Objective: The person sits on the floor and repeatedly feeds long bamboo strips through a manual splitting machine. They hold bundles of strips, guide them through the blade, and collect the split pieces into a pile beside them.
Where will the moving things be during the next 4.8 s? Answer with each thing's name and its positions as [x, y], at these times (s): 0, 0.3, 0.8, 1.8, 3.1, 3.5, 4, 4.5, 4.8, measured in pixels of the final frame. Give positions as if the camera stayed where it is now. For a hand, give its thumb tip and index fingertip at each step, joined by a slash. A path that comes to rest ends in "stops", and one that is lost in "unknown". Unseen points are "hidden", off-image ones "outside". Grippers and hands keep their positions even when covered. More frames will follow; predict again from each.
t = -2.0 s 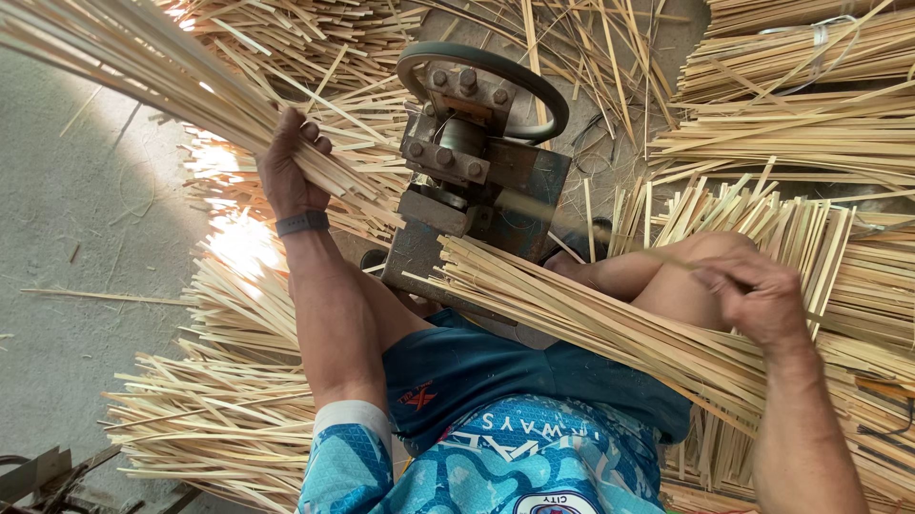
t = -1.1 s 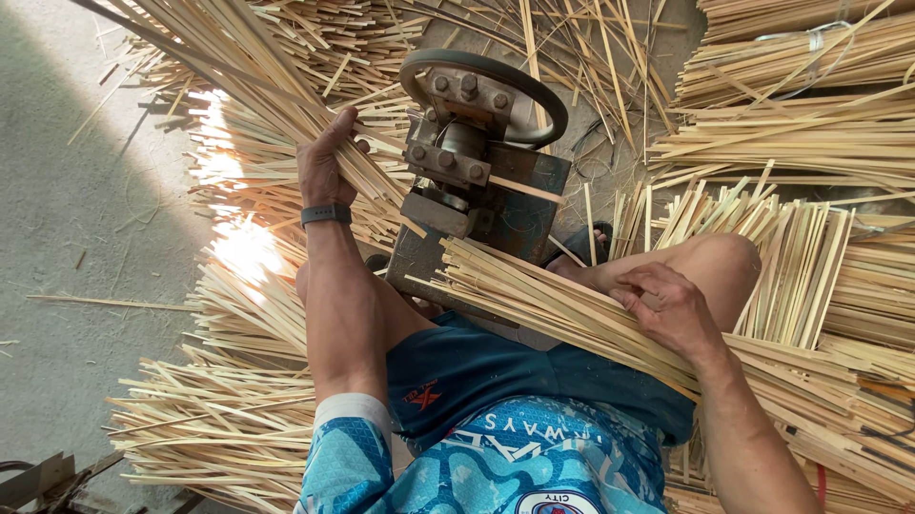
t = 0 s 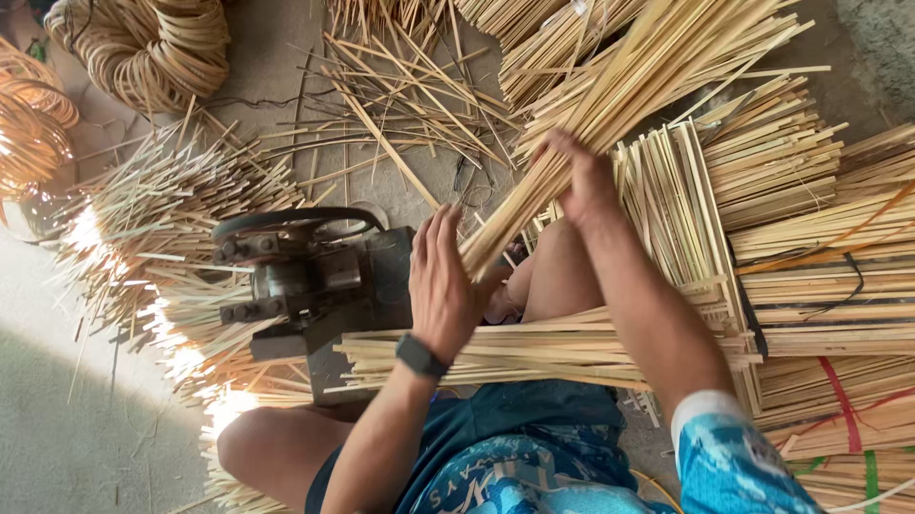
bundle of split bamboo strips: [629, 93] [633, 74] stops
bundle of unsplit bamboo strips: [558, 350] [558, 350] [543, 320] [528, 321] stops
bundle of split bamboo strips: hidden hidden hidden hidden [160, 304] [161, 285] [143, 292] [128, 304] [160, 289]
single bamboo strip: hidden hidden hidden hidden [502, 248] [365, 263] hidden hidden hidden
single bamboo strip: hidden hidden hidden hidden hidden hidden [541, 267] [521, 242] [373, 260]
left hand: [503, 277]/[459, 212] [493, 398]/[478, 305] [479, 352]/[479, 308] [449, 360]/[425, 330] [183, 311]/[199, 297] [206, 288]/[224, 280] [195, 290]/[216, 280] [154, 299]/[178, 293] [221, 282]/[234, 278]
right hand: [551, 135]/[548, 138] [614, 68]/[641, 88] [516, 373]/[470, 296] [595, 234]/[601, 229] [486, 256]/[484, 247] [515, 285]/[519, 280] [547, 270]/[548, 263] [515, 247]/[520, 238] [526, 256]/[536, 226]

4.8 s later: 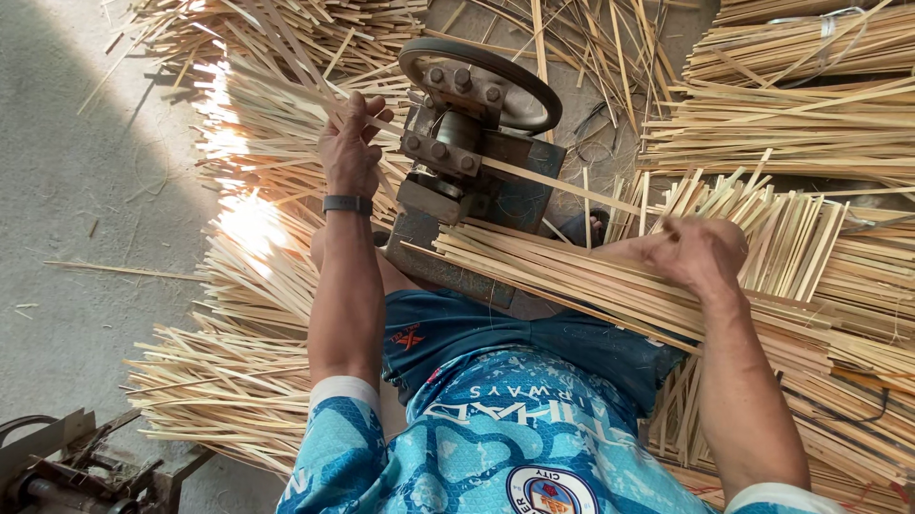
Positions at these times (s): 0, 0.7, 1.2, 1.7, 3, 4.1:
bundle of split bamboo strips: [293, 69] [216, 74] [292, 76] [304, 66] [216, 64] [227, 71]
single bamboo strip: hidden [667, 252] [625, 223] hidden hidden hidden
left hand: [354, 99]/[360, 104] [251, 101]/[280, 103] [345, 107]/[347, 111] [336, 93]/[351, 103] [269, 102]/[296, 111] [275, 96]/[295, 103]
right hand: [636, 244]/[658, 223] [697, 272]/[699, 266] [631, 242]/[641, 221] [671, 256]/[673, 244] [691, 250]/[693, 246] [642, 231]/[647, 224]

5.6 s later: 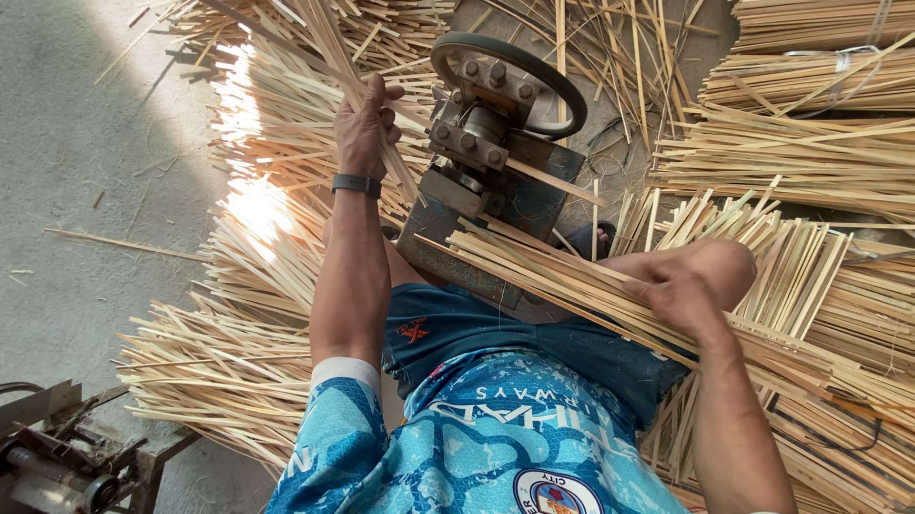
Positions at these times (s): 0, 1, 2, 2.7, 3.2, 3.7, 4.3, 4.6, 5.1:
bundle of split bamboo strips: [336, 64] [319, 75] [252, 78] [341, 73] [276, 74] [254, 98] [342, 76] [314, 80] [280, 106]
left hand: [373, 80]/[380, 86] [371, 97]/[368, 93] [274, 77]/[295, 85] [385, 90]/[379, 95] [299, 67]/[310, 82] [282, 96]/[292, 98] [388, 83]/[386, 97] [346, 74]/[340, 68] [300, 98]/[305, 111]
right hand: [630, 284]/[642, 272] [642, 233]/[643, 225] [689, 254]/[688, 253] [647, 259]/[657, 244] [652, 296]/[653, 283] [647, 235]/[652, 224] [626, 286]/[631, 271] [637, 285]/[637, 272] [681, 254]/[683, 256]

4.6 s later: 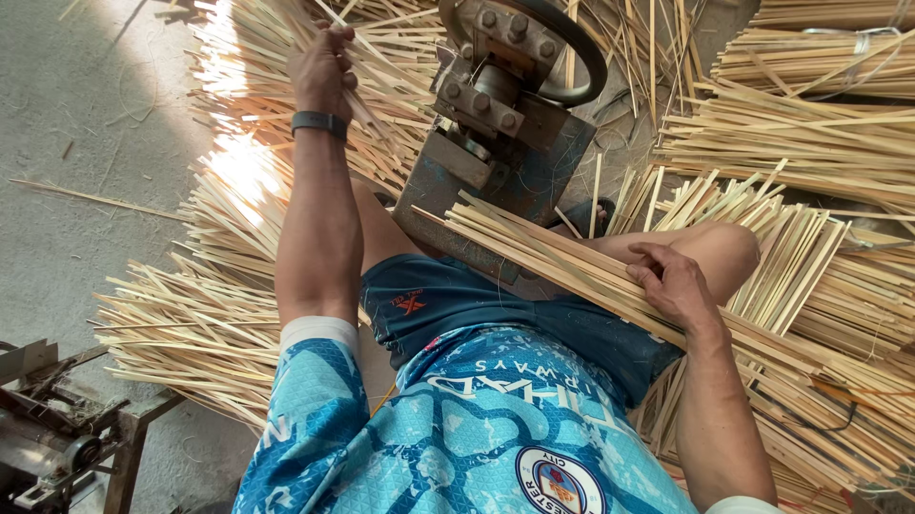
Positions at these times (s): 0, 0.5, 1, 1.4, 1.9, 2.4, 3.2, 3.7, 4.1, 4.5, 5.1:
bundle of split bamboo strips: [300, 36] [263, 63] [333, 58] [341, 45] [307, 38] [266, 71] [249, 71] [316, 59] [316, 23] [225, 35] [337, 44]
single bamboo strip: hidden [673, 241] [589, 169] hidden hidden hidden hidden hidden hidden hidden hidden
single bamboo strip: hidden hidden hidden hidden hidden hidden [670, 225] [608, 177] hidden hidden hidden
single bamboo strip: hidden hidden hidden hidden hidden hidden hidden hidden hidden [674, 218] [523, 144]
left hand: [336, 32]/[329, 24] [285, 55]/[290, 70] [373, 79]/[364, 66] [377, 53]/[371, 49] [330, 37]/[334, 38] [315, 105]/[306, 104] [299, 103]/[301, 101] [369, 83]/[358, 83] [350, 17]/[364, 32] [294, 42]/[290, 44] [375, 54]/[384, 72]
right hand: [630, 269]/[630, 256] [677, 239]/[678, 241] [647, 213]/[663, 201] [634, 280]/[632, 274] [645, 287]/[649, 273] [630, 254]/[632, 241] [701, 245]/[703, 240] [650, 212]/[668, 192] [647, 272]/[647, 267] [697, 231]/[703, 226] [652, 238]/[665, 229]

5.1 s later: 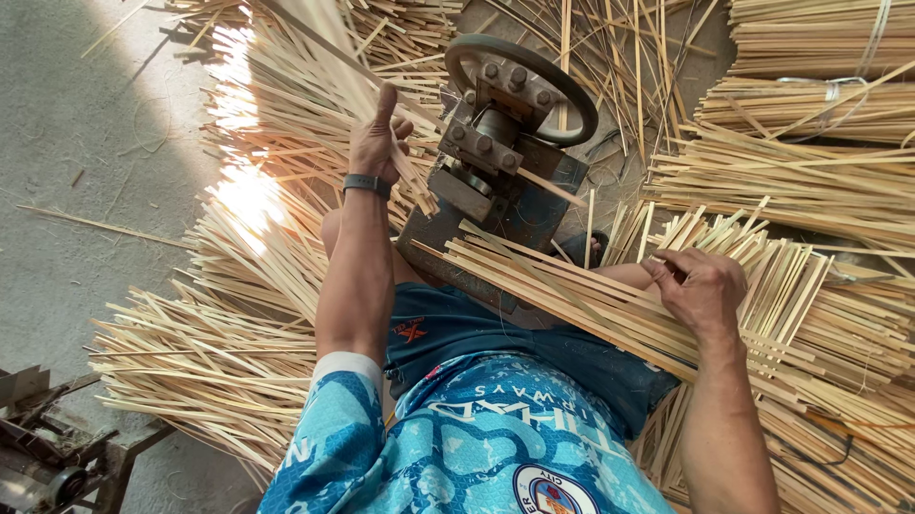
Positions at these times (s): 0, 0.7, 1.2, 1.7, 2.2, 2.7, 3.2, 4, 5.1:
bundle of split bamboo strips: [350, 79] [241, 82] [67, 135] [74, 200] [118, 204] [78, 195] [51, 206] [185, 122] [291, 58]
thin bamboo sliver: hidden [391, 136] [513, 177] [515, 199] [542, 179] [529, 116] hidden hidden hidden
left hand: [386, 89]/[392, 104] [322, 116]/[303, 115] [238, 130]/[164, 113] [224, 159]/[202, 150] [283, 156]/[229, 155] [199, 188]/[195, 176] [217, 241]/[233, 239] [294, 177]/[295, 162] [324, 56]/[336, 65]
right hand: [645, 265]/[657, 257] [525, 239]/[554, 171] [618, 227]/[618, 212] [599, 269]/[586, 285] [602, 301]/[583, 319] [633, 258]/[618, 251] [460, 46]/[477, 17] [684, 268]/[681, 269] [641, 238]/[644, 232]

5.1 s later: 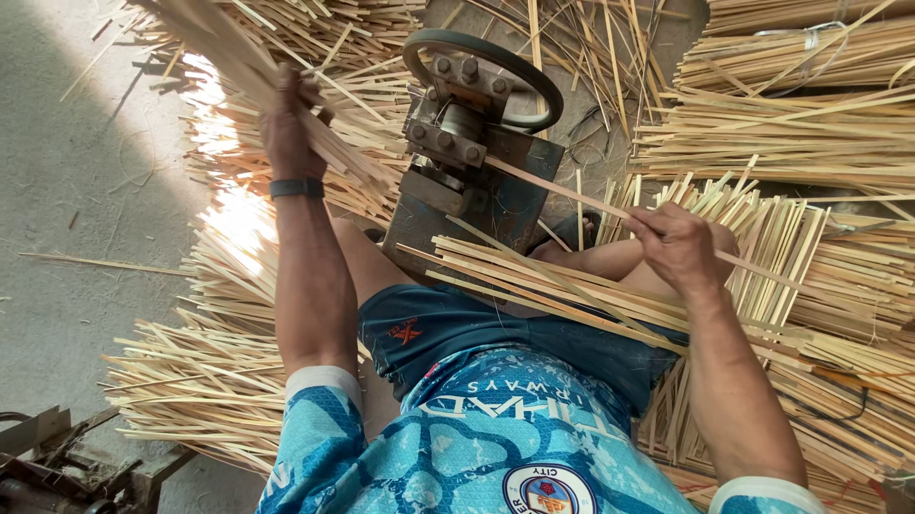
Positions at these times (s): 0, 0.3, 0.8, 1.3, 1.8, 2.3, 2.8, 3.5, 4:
bundle of split bamboo strips: [250, 74] [251, 76] [295, 74] [264, 86] [272, 77] [231, 69] [223, 73] [215, 72] [302, 73]
single bamboo strip: [636, 221] [567, 191] hidden hidden hidden hidden hidden hidden hidden
single bamboo strip: hidden hidden hidden [644, 233] [499, 165] hidden hidden hidden hidden
single bamboo strip: hidden hidden hidden hidden hidden [639, 229] [496, 163] hidden hidden
single bamboo strip: hidden hidden hidden hidden hidden hidden hidden [659, 228] [520, 173]
left hand: [283, 69]/[298, 77] [319, 91]/[309, 94] [326, 73]/[335, 82] [332, 106]/[316, 107] [329, 79]/[327, 80] [295, 80]/[298, 85] [307, 72]/[293, 65] [275, 87]/[271, 93] [351, 78]/[356, 79]
right hand: [627, 220]/[630, 214] [618, 225]/[628, 206] [615, 290]/[616, 280] [625, 227]/[628, 222] [611, 289]/[610, 285] [629, 228]/[629, 222] [608, 289]/[609, 286] [664, 233]/[669, 222] [601, 292]/[605, 281]

